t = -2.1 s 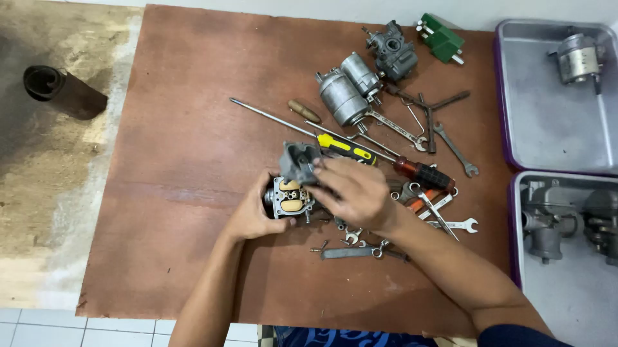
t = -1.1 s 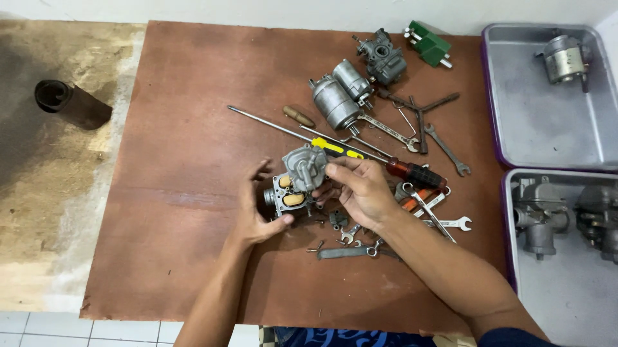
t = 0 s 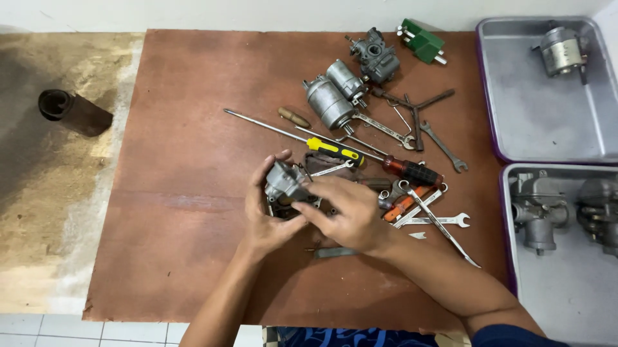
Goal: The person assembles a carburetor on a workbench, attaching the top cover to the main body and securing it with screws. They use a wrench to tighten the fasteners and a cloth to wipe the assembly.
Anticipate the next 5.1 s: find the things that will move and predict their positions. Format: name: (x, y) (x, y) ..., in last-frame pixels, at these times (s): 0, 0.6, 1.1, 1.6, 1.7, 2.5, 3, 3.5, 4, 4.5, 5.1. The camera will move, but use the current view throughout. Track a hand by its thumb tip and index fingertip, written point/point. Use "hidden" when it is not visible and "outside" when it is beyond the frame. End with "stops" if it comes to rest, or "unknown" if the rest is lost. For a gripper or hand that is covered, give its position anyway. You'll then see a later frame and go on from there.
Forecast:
gray carburetor bowl cover: (287, 182) (287, 189) (256, 183) (232, 181) (232, 181) (233, 181) (237, 183) (239, 185) (242, 185) (256, 185) (264, 183)
carburetor body with yellow floats: (285, 208) (285, 208) (285, 208) (285, 208) (285, 208) (285, 208) (280, 189) (280, 191) (281, 191) (290, 196) (290, 196)
left hand: (316, 210)/(271, 156) (305, 214)/(273, 159) (281, 209)/(248, 149) (255, 204)/(219, 152) (255, 204)/(218, 153) (257, 204)/(220, 152) (259, 208)/(224, 154) (262, 210)/(226, 153) (263, 210)/(229, 154) (286, 206)/(247, 154) (284, 208)/(253, 154)
right hand: (296, 203)/(304, 187) (298, 217)/(293, 203) (324, 195)/(308, 179) (321, 169)/(318, 163) (320, 171)/(319, 162) (313, 189)/(317, 189) (291, 213)/(289, 170) (289, 210)/(284, 170) (290, 209)/(287, 163) (273, 211)/(239, 174) (279, 203)/(268, 165)

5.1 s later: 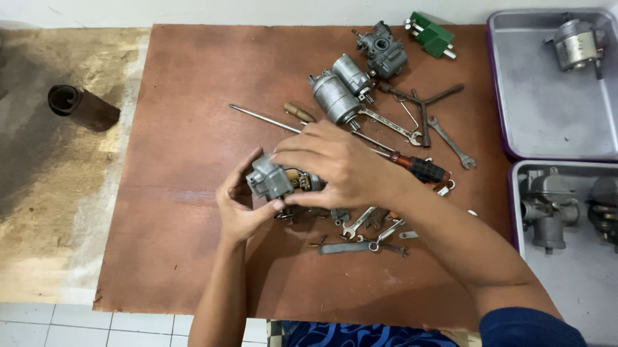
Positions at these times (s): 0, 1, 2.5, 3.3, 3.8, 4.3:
gray carburetor bowl cover: (269, 178) (306, 155) (334, 156) (325, 166) (324, 165) (303, 175)
carburetor body with yellow floats: (299, 183) (299, 183) (299, 183) (286, 188) (285, 188) (284, 192)
left hand: (289, 203)/(258, 149) (251, 209)/(248, 141) (280, 202)/(266, 145) (299, 221)/(288, 156) (297, 217)/(290, 166) (295, 225)/(280, 150)
right hand: (285, 199)/(273, 160) (308, 185)/(289, 139) (339, 166)/(325, 139) (331, 182)/(318, 145) (330, 185)/(317, 148) (306, 204)/(299, 155)

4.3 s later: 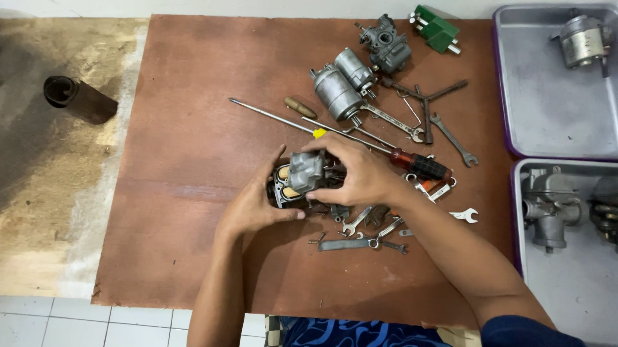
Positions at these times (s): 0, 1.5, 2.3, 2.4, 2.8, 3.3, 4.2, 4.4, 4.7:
gray carburetor bowl cover: (307, 171) (290, 184) (288, 185) (288, 185) (288, 186) (289, 187) (287, 184) (288, 186) (289, 192)
left hand: (297, 221)/(284, 145) (299, 223)/(271, 141) (296, 221)/(276, 141) (297, 222)/(276, 142) (298, 222)/(277, 142) (303, 219)/(295, 166) (302, 219)/(293, 159) (301, 217)/(295, 169) (298, 222)/(296, 175)
right hand: (309, 200)/(303, 150) (301, 202)/(284, 165) (297, 204)/(287, 167) (299, 204)/(287, 167) (299, 205)/(285, 168) (300, 206)/(285, 166) (306, 195)/(309, 177) (309, 197)/(306, 174) (312, 197)/(305, 164)

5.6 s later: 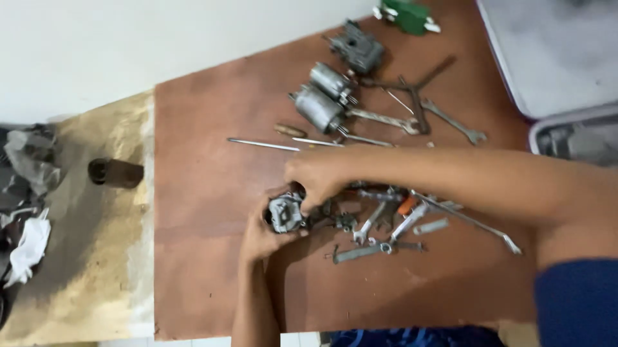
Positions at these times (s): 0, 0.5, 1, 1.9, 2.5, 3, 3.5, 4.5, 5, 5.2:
gray carburetor bowl cover: (285, 213) (290, 220) (291, 224) (280, 207) (277, 211) (276, 211) (272, 213) (276, 213) stops
left hand: (313, 235)/(294, 193) (309, 240)/(293, 198) (308, 241)/(293, 200) (307, 236)/(269, 186) (299, 246)/(273, 193) (291, 245)/(269, 192) (290, 245)/(269, 195) (290, 245)/(272, 195) stops
right hand: (310, 217)/(305, 198) (319, 214)/(302, 195) (318, 226)/(302, 197) (305, 203)/(292, 185) (304, 205)/(290, 188) (317, 198)/(305, 187) (331, 249)/(330, 232) (341, 231)/(347, 228) (342, 243)/(344, 240) (342, 241)/(342, 240)

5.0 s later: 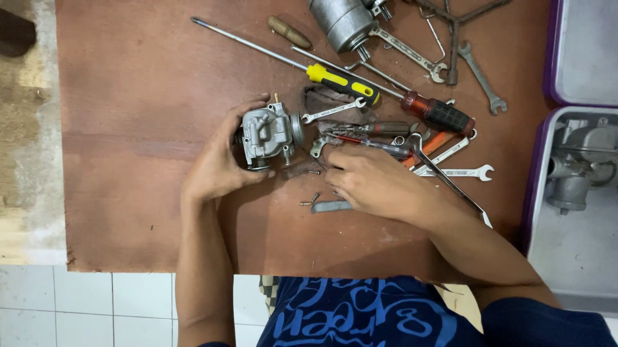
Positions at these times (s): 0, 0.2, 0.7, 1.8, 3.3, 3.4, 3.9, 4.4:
gray carburetor bowl cover: (266, 131) (266, 132) (268, 133) (272, 130) (267, 132) (267, 137) (273, 142) (278, 139)
carburetor body with yellow floats: (271, 137) (272, 138) (273, 139) (275, 138) (266, 145) (265, 146) (266, 149) (271, 148)
left hand: (271, 175)/(264, 102) (272, 175)/(265, 104) (272, 174)/(266, 104) (277, 180)/(266, 98) (283, 177)/(268, 101) (281, 179)/(264, 109) (283, 177)/(266, 121) (281, 179)/(268, 127)
right hand: (336, 186)/(339, 183) (336, 184)/(337, 181) (338, 169)/(346, 170) (332, 161)/(337, 155) (266, 139)/(256, 144) (257, 142)/(251, 140) (255, 132)/(254, 138) (256, 126)/(251, 139)

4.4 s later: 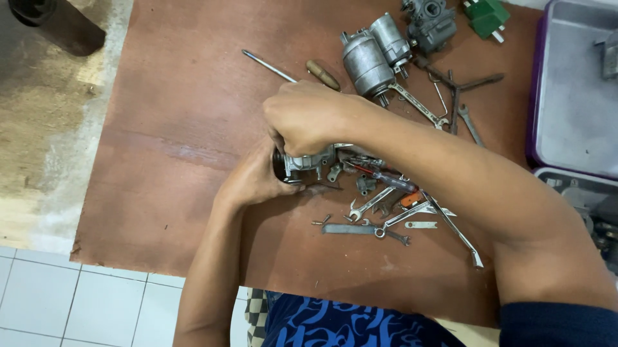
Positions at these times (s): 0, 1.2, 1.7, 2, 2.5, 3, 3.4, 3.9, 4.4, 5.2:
carburetor body with yellow floats: (297, 166) (302, 162) (301, 162) (296, 160) (304, 155) stops
small metal screw: (326, 219) (326, 219) (326, 219) (326, 219) (326, 219) (326, 219) (332, 198) (342, 164) hidden hidden
left hand: (302, 194)/(297, 149) (303, 194)/(295, 146) (301, 193)/(295, 148) (305, 196)/(301, 125) (298, 192)/(296, 114) (300, 192)/(300, 117) stops
right hand: (292, 144)/(285, 154) (289, 142)/(284, 132) (290, 144)/(284, 133) (299, 149)/(295, 126) (341, 164)/(327, 104) (337, 218)/(337, 216) (341, 203)/(332, 200) (345, 165)/(344, 165) (337, 172)/(324, 167) (357, 219)/(356, 216)

